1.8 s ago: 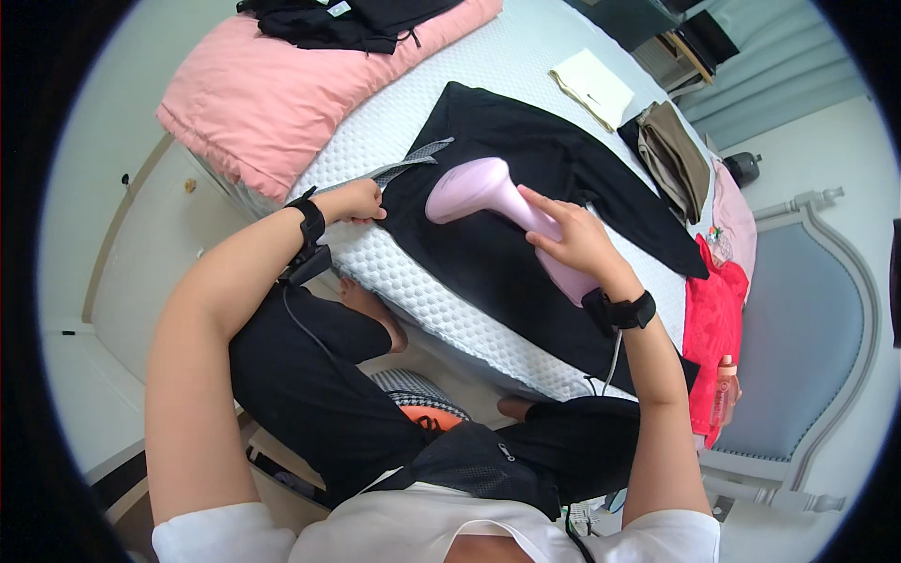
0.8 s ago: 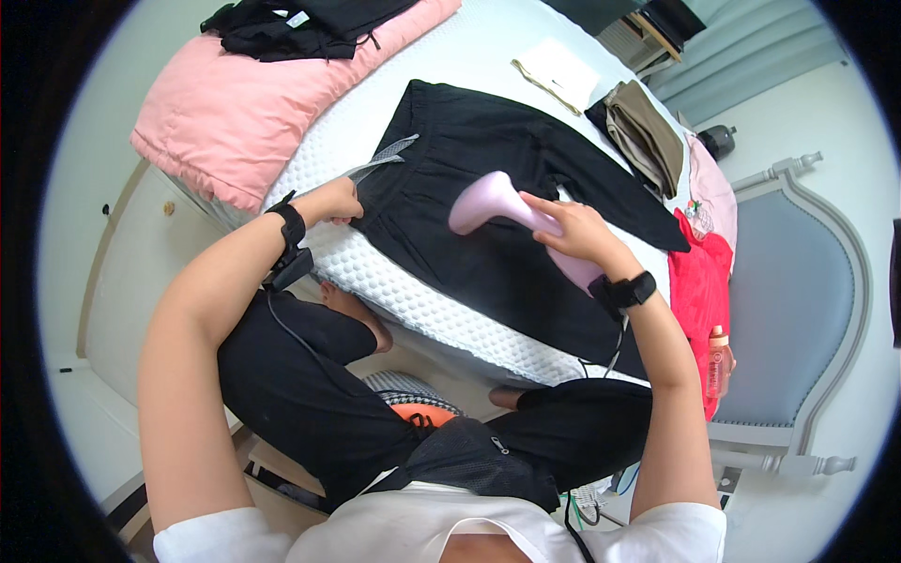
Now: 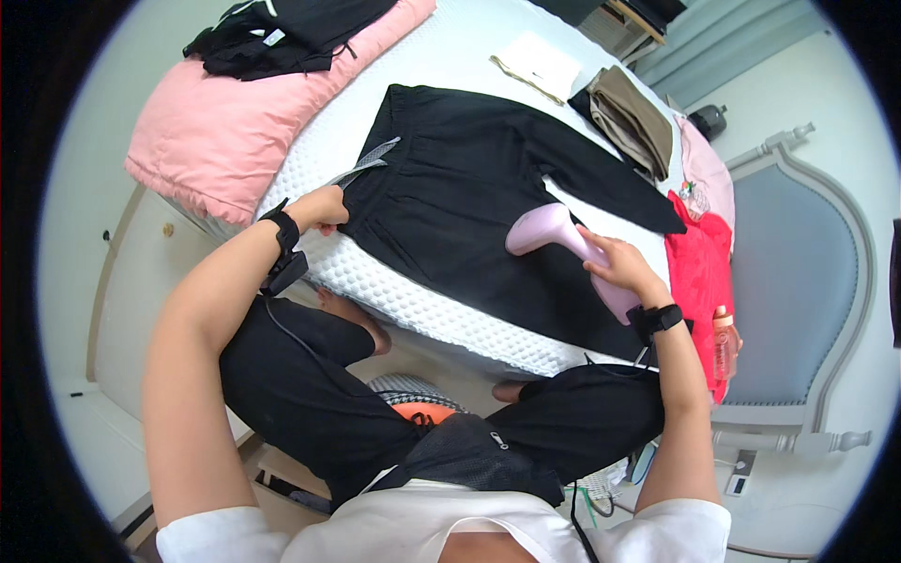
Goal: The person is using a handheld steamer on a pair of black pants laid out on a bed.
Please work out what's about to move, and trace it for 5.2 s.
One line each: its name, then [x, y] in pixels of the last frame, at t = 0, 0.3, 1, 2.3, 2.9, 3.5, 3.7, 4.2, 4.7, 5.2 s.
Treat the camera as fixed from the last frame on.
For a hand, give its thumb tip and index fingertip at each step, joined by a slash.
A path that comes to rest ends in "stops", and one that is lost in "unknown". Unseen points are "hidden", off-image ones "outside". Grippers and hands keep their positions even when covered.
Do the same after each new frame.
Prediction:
pink handheld garment steamer: [576, 242] [547, 236] [561, 273] [528, 284] [549, 287] [582, 307] [573, 298] [601, 320] [578, 301] [624, 333]
left hand: [341, 218]/[331, 226] [355, 209]/[331, 217] [349, 212]/[324, 215] [343, 215]/[329, 207] [339, 214]/[324, 200] [336, 211]/[322, 203] [337, 210]/[322, 203] [330, 204]/[313, 195] [389, 210]/[393, 178] [386, 210]/[389, 181]
right hand: [590, 267]/[580, 226] [558, 257]/[543, 217] [570, 290]/[548, 251] [532, 298]/[501, 263] [555, 303]/[526, 268] [588, 321]/[563, 283] [574, 311]/[550, 272] [606, 334]/[586, 297] [579, 314]/[555, 276] [629, 352]/[614, 310]

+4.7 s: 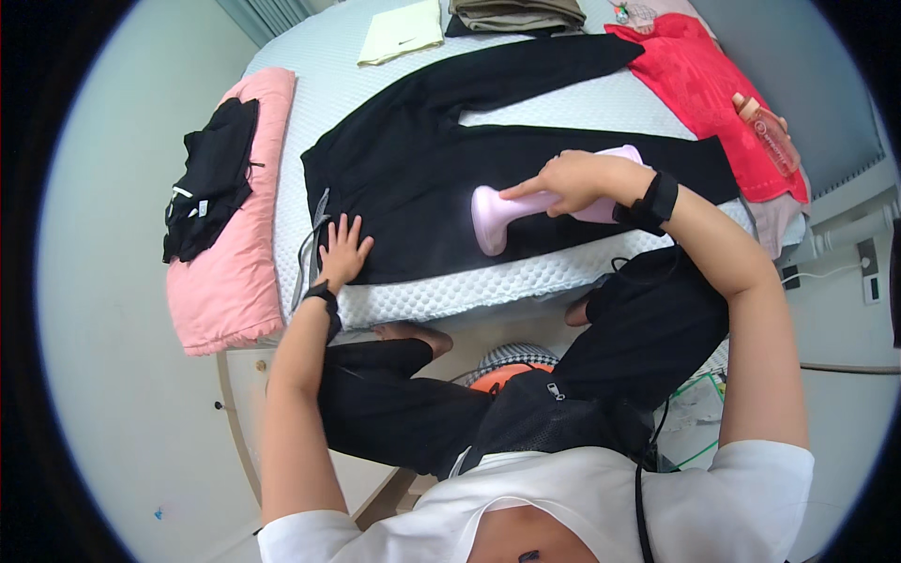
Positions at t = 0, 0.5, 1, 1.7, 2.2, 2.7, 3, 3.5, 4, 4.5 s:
pink handheld garment steamer: [546, 200] [622, 196] [506, 148] [519, 138] [539, 137] [513, 137] [554, 144] [538, 124] [568, 134] [533, 137]
left hand: [369, 242]/[356, 217] [366, 244]/[354, 222] [379, 235]/[360, 212] [374, 236]/[354, 216] [354, 243]/[338, 223] [379, 201]/[378, 184] [433, 166]/[432, 144] [411, 168]/[418, 146] [415, 184]/[415, 162] [410, 213]/[391, 199]
right hand: [558, 211]/[504, 196] [643, 212]/[593, 181] [524, 160]/[482, 137] [541, 147]/[501, 129] [560, 147]/[521, 125] [529, 149]/[493, 127] [569, 156]/[534, 130] [550, 138]/[518, 110] [578, 147]/[546, 118] [544, 149]/[507, 126]

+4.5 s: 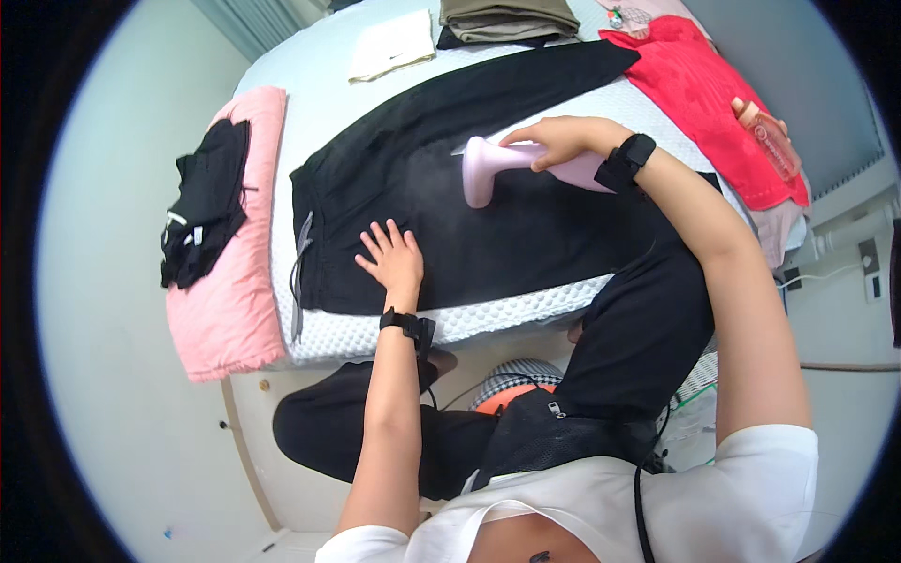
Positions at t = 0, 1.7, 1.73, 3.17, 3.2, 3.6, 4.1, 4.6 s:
pink handheld garment steamer: [531, 156] [540, 178] [535, 180] [517, 223] [523, 223] [566, 214] [599, 235] [589, 243]
left hand: [408, 235]/[387, 222] [417, 263]/[398, 241] [418, 265]/[398, 244] [402, 287]/[394, 274] [403, 286]/[395, 273] [413, 265]/[405, 244] [414, 259]/[405, 239] [423, 270]/[406, 252]
right hand: [542, 169]/[503, 145] [564, 187]/[523, 166] [560, 190]/[517, 169] [530, 237]/[490, 209] [534, 238]/[494, 209] [563, 230]/[527, 201] [597, 253]/[564, 220] [583, 263]/[552, 227]

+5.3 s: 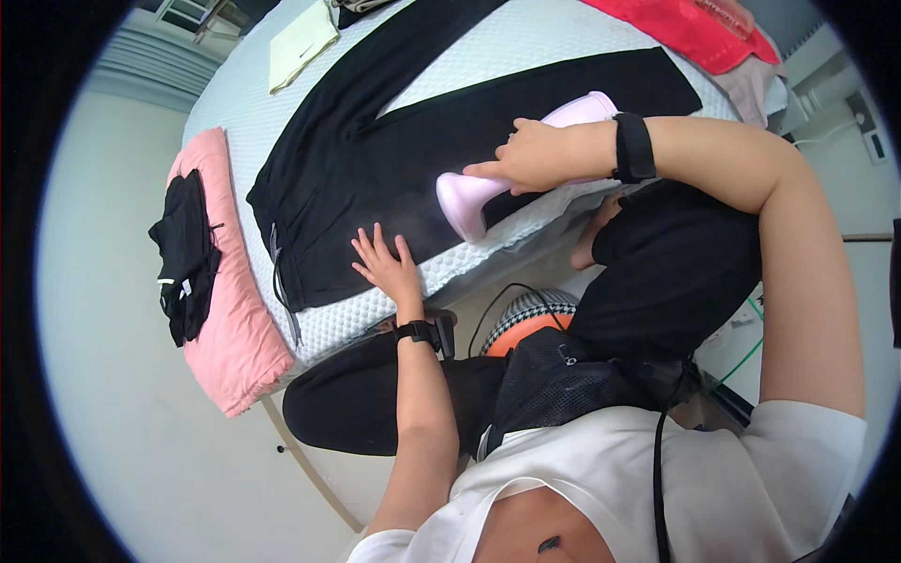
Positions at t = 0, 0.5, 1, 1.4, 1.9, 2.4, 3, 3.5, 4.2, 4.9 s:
pink handheld garment steamer: [517, 172] [583, 144] [601, 136] [604, 132] [669, 117] [559, 111] [586, 77] [569, 51] [569, 60] [582, 82]
left hand: [397, 238]/[377, 226] [399, 232]/[381, 218] [407, 230]/[390, 212] [434, 206]/[419, 182] [439, 207]/[422, 185] [403, 213]/[384, 195] [348, 238]/[327, 233] [389, 197]/[366, 186] unknown
right hand: [518, 191]/[470, 171] [586, 162]/[537, 136] [602, 155]/[551, 137] [606, 149]/[557, 120] [671, 132]/[623, 106] [557, 128]/[524, 101] [591, 94]/[556, 70] [577, 67]/[545, 43] [574, 75]/[539, 51] [590, 99]/[555, 70]

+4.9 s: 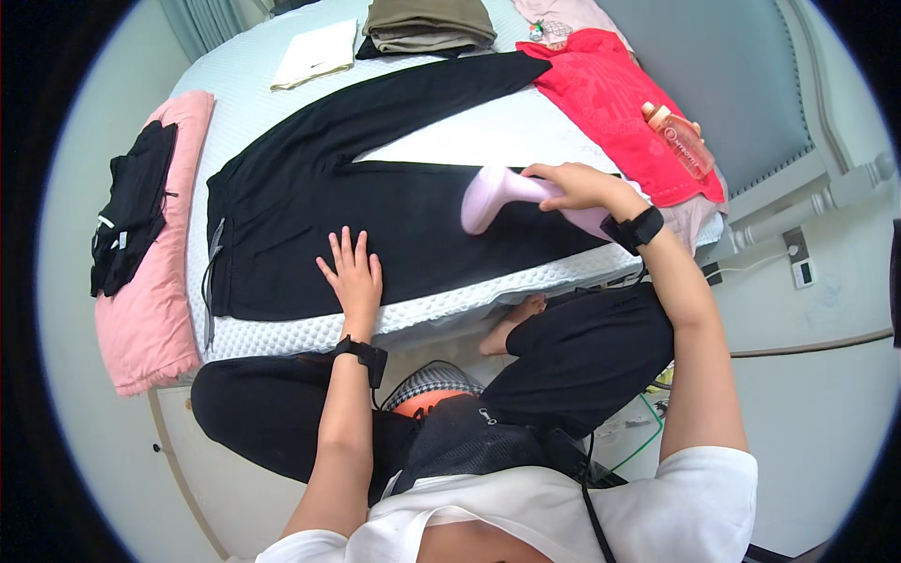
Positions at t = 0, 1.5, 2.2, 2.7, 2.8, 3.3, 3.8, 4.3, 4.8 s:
pink handheld garment steamer: [546, 191] [560, 229] [568, 225] [641, 224] [632, 222] [647, 217] [683, 224] [655, 207] [547, 182]
left hand: [371, 256]/[361, 232] [377, 270]/[372, 247] [392, 265]/[382, 239] [403, 261]/[394, 234] [415, 260]/[405, 231] unknown
right hand: [548, 208]/[528, 175] [566, 243]/[540, 224] [575, 236]/[558, 220] [644, 237]/[630, 220] [637, 235]/[623, 218] [647, 217]/[641, 216] [675, 219]/[675, 220] [658, 211]/[648, 200] [554, 189]/[536, 178]

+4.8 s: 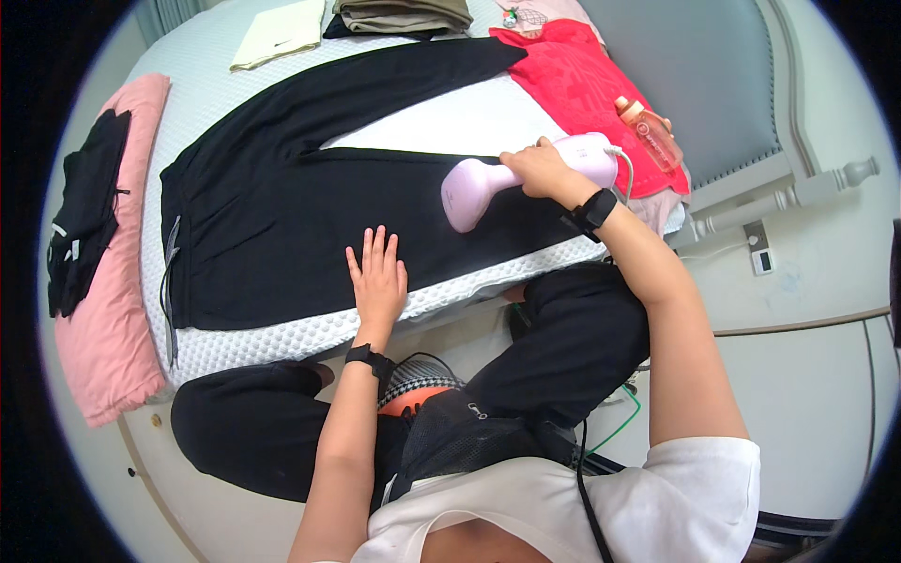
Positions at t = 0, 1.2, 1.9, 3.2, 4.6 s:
pink handheld garment steamer: [524, 172] [603, 182] [650, 206] [391, 182] [484, 184]
left hand: [398, 263]/[393, 236] [400, 262]/[391, 233] [397, 262]/[390, 234] [267, 270]/[250, 259] [275, 266]/[258, 248]
right hand: [530, 179]/[513, 168] [602, 184]/[593, 176] [647, 200]/[645, 200] [398, 195]/[362, 165] [484, 199]/[450, 176]

